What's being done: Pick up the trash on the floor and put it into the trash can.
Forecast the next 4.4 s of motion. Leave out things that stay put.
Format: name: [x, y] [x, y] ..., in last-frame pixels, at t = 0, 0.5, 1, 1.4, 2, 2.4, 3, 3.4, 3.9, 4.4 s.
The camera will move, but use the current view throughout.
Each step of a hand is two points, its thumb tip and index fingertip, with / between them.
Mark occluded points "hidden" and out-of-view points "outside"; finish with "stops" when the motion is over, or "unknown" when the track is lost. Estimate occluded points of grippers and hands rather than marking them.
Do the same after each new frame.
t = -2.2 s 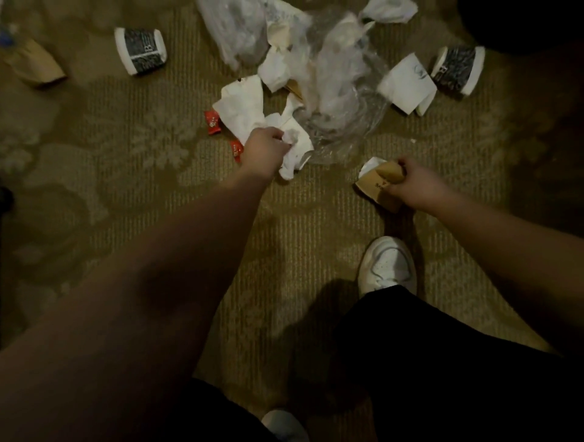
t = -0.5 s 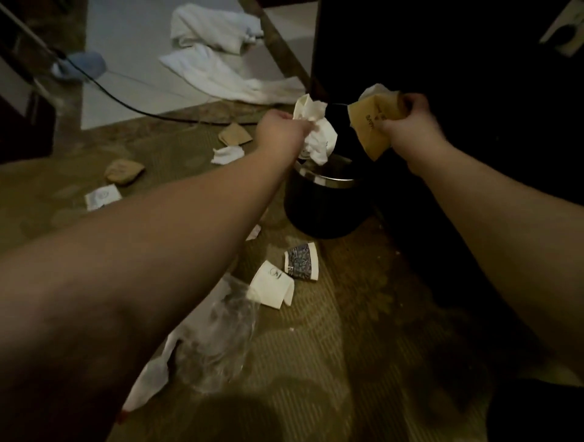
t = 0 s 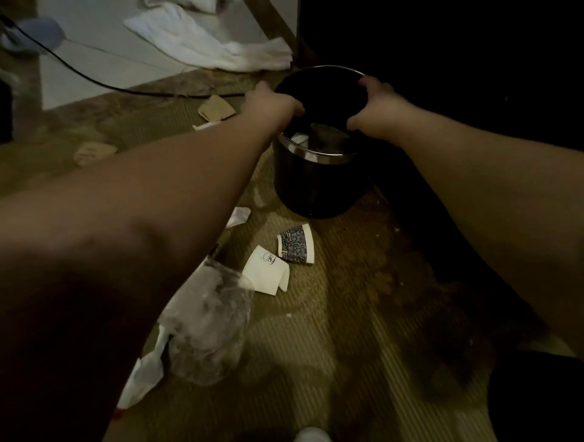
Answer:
long white tissue: [143, 375] [143, 375] [143, 369] [142, 359] [137, 364] [118, 358] [84, 382] [100, 376] [109, 393] [111, 391]
large clear plastic bag: [206, 321] [206, 321] [206, 321] [189, 312] [180, 314] [169, 308] [169, 314] [190, 343] [199, 348] [208, 413]
left hand: [306, 108]/[271, 90] [200, 219]/[195, 197] [168, 369]/[131, 352] [140, 368]/[131, 350] [119, 386]/[125, 355] [86, 365]/[98, 354] [78, 369]/[64, 352] [98, 392]/[101, 361] [87, 407]/[100, 390] [119, 419]/[112, 379]
right hand: [345, 122]/[363, 75] [275, 182]/[276, 152] [210, 352]/[198, 294] [200, 322]/[200, 308] [191, 306]/[188, 299] [166, 300]/[153, 286] [187, 317]/[177, 305] [202, 397]/[197, 346] [173, 343]/[183, 288] [219, 437]/[191, 386]

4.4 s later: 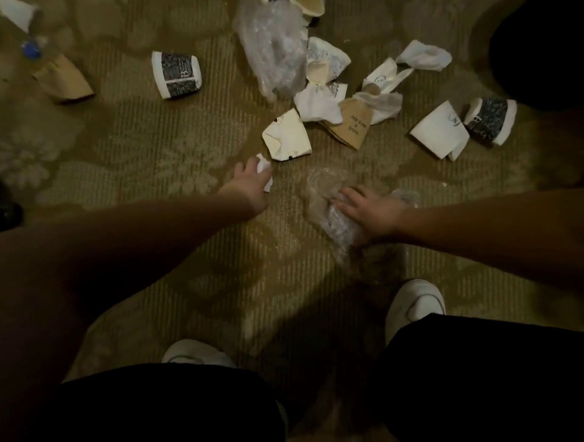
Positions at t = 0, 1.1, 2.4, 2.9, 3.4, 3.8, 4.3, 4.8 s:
long white tissue: [265, 170] [359, 85] outside outside stops
large clear plastic bag: [351, 221] [481, 85] outside outside stops
flattened cream paper cup: [287, 136] [287, 136] [287, 136] [287, 136] [287, 136] [287, 136] [294, 134] [310, 156]
white paper cup with black logo: [441, 130] [441, 130] [441, 130] [441, 130] [441, 130] [441, 130] [431, 130] [429, 130]
left hand: [270, 193]/[268, 161] [354, 101]/[367, 78] outside outside outside [342, 133]/[345, 130] [297, 145]/[275, 124] [302, 145]/[297, 145]
right hand: [350, 244]/[334, 199] [481, 85]/[486, 72] outside outside [530, 35]/[529, 29] [443, 151]/[444, 144] [429, 140]/[452, 118] [423, 146]/[456, 126]

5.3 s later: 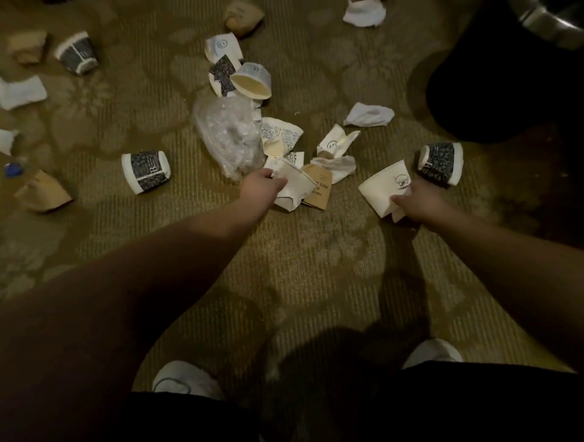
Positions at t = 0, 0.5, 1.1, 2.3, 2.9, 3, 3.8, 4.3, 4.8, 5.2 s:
flattened cream paper cup: [292, 185] [292, 179] [307, 200] [287, 195] [301, 158] [326, 131] outside outside hidden hidden
white paper cup with black logo: [386, 190] [409, 160] [440, 154] [347, 173] [370, 138] [400, 107] outside outside stops
left hand: [285, 178]/[277, 174] [286, 170]/[270, 162] [300, 197]/[298, 189] [283, 190]/[277, 181] [294, 149]/[293, 140] [318, 121]/[318, 111] outside outside [331, 7]/outside [225, 173]/[222, 164]
right hand: [391, 196]/[406, 185] [420, 167]/[431, 158] [440, 162]/[459, 159] [356, 181]/[357, 167] [381, 148]/[382, 130] [414, 117]/[416, 98] outside outside outside [310, 160]/[311, 149]

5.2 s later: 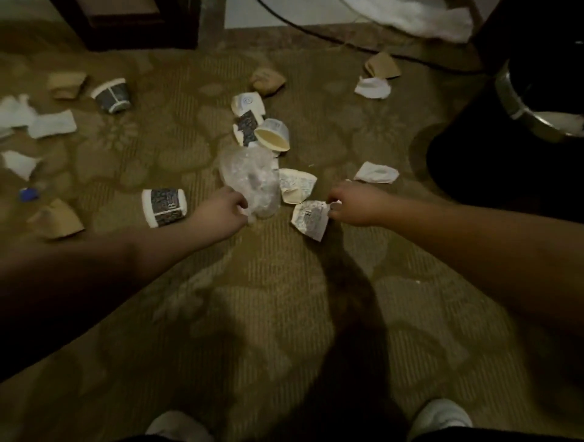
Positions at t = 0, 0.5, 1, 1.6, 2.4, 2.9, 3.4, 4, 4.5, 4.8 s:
flattened white doodle-print cup: [310, 220] [310, 220] [302, 216] [300, 216] [291, 214] [303, 220] [290, 225] [339, 189] [334, 201] [343, 210]
crushed white doodle-print cup: [296, 185] [296, 185] [296, 185] [296, 185] [296, 185] [296, 185] [296, 185] [296, 185] [334, 168] [361, 156]
crushed white smiley cup: [343, 193] [343, 193] [343, 193] [343, 193] [343, 193] [343, 193] [343, 193] [343, 193] [347, 190] [359, 198]
bunched clear plastic bag: [251, 180] [252, 179] [259, 214] [239, 214] [171, 196] [173, 201] [193, 186] [274, 157] [309, 176] [323, 177]
black patterned paper cup: [164, 207] [164, 207] [164, 207] [164, 207] hidden hidden hidden [273, 184] [301, 205] [329, 185]
left hand: [246, 217]/[244, 208] [277, 202]/[250, 154] [257, 220]/[260, 214] [236, 205]/[247, 207] [171, 190]/[159, 185] [180, 198]/[152, 196] [199, 188]/[195, 186] [277, 166]/[279, 165] [313, 181]/[302, 180] [319, 182]/[307, 173]
right hand: [327, 211]/[327, 201] [311, 225]/[317, 206] [296, 223]/[307, 202] [238, 222]/[239, 217] [294, 222]/[300, 209] [303, 228]/[313, 204] [298, 226]/[309, 220] [347, 187]/[353, 189] [335, 199]/[344, 202] [347, 207]/[356, 210]

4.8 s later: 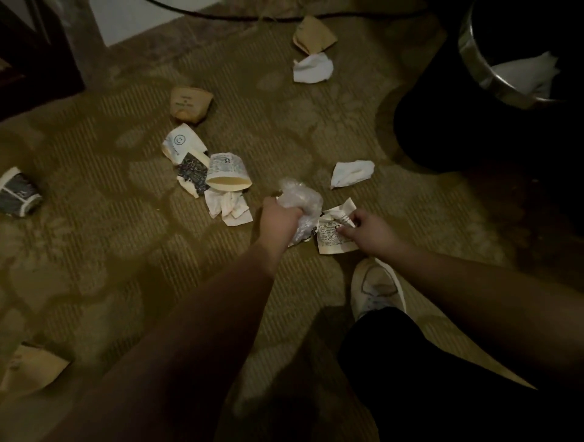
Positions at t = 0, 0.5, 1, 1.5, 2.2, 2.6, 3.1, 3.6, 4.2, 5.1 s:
flattened white doodle-print cup: [334, 233] [430, 168] outside [560, 57] [560, 57] [560, 57] hidden hidden hidden hidden
crushed white doodle-print cup: [336, 175] [383, 140] hidden hidden [490, 12] stops
crushed white smiley cup: [343, 211] [456, 139] outside hidden hidden hidden hidden hidden hidden hidden
bunched clear plastic bag: [300, 208] [366, 107] outside [533, 59] [513, 58] stops
black patterned paper cup: [311, 215] [369, 160] hidden hidden hidden hidden hidden hidden hidden hidden
folded white tissue: [352, 173] [352, 173] [352, 173] [352, 173] [352, 173] [352, 173] [344, 173] [341, 181] [232, 169] [250, 160]
wrinkled white napkin: [228, 206] [228, 206] [228, 206] [228, 206] [228, 206] [228, 206] [228, 206] [235, 205] [216, 226] [197, 178]
open white doodle-print cup: [228, 172] [228, 172] [228, 172] [228, 172] [228, 172] [228, 172] [228, 172] [228, 172] [243, 180] [252, 168]
flattened black patterned cup: [194, 172] [194, 172] [194, 172] [194, 172] [194, 172] [194, 172] [194, 172] [194, 172] [194, 172] [211, 180]
left hand: [299, 214]/[281, 205] [378, 119]/[349, 98] outside [511, 78]/outside outside [280, 125]/[279, 117] [239, 230]/[220, 221] [240, 208]/[217, 200] [210, 239]/[209, 236] [191, 181]/[189, 188]
right hand: [337, 229]/[346, 228] [446, 162]/[458, 163] outside [558, 69]/outside [534, 6]/outside [357, 123]/[354, 106] [347, 176]/[351, 162] [333, 189]/[340, 173] [227, 173]/[227, 164] [242, 167]/[246, 143]

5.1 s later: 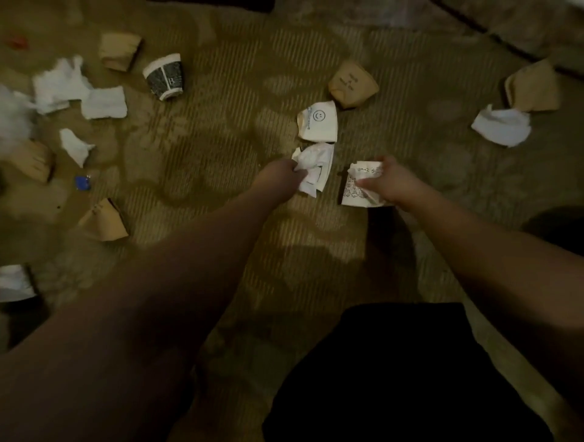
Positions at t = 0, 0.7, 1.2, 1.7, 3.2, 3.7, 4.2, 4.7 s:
folded white tissue: [367, 177] [388, 182] [389, 184] [476, 179] hidden hidden hidden hidden
wrinkled white napkin: [311, 166] [318, 155] [320, 158] [409, 109] outside outside hidden hidden
open white doodle-print cup: [363, 186] [377, 194] [378, 195] [462, 179] outside outside hidden hidden
flattened black patterned cup: [320, 173] [316, 176] [317, 181] [391, 148] hidden outside hidden hidden
left hand: [305, 168]/[298, 168] [304, 164]/[293, 154] [308, 170]/[296, 160] [384, 132]/[378, 111] outside outside outside [326, 129]/[323, 114]
right hand: [356, 183]/[375, 160] [371, 186]/[399, 174] [373, 187]/[402, 174] [463, 174]/[498, 158] outside outside outside [453, 175]/[460, 161]

